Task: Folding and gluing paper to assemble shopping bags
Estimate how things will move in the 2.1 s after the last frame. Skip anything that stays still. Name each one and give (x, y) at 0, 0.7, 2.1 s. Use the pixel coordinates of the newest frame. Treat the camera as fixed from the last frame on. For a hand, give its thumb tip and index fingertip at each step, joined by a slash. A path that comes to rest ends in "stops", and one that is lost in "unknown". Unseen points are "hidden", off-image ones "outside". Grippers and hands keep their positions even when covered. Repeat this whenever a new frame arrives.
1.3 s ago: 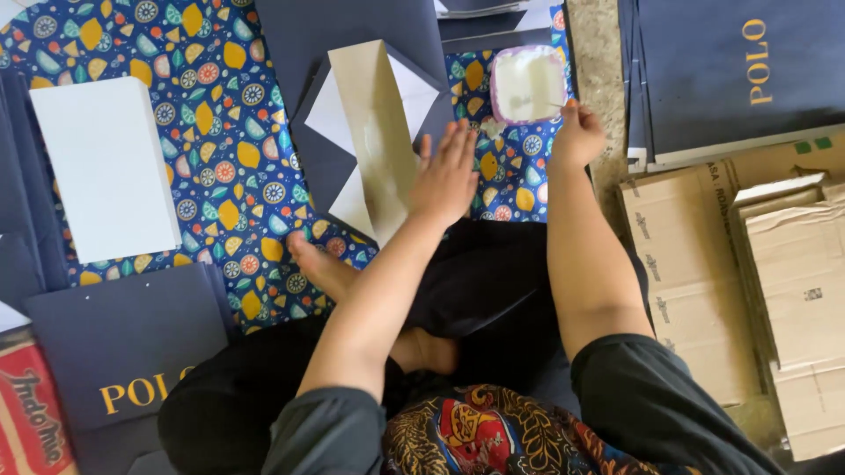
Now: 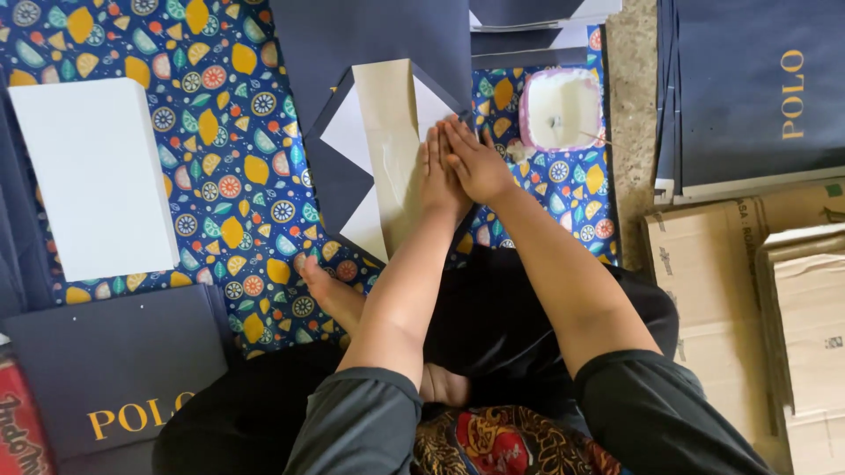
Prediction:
left hand: (474, 165)/(455, 128) (482, 215)/(451, 173) (480, 230)/(459, 184)
right hand: (445, 157)/(444, 123) (426, 160)/(440, 114) (441, 158)/(457, 119)

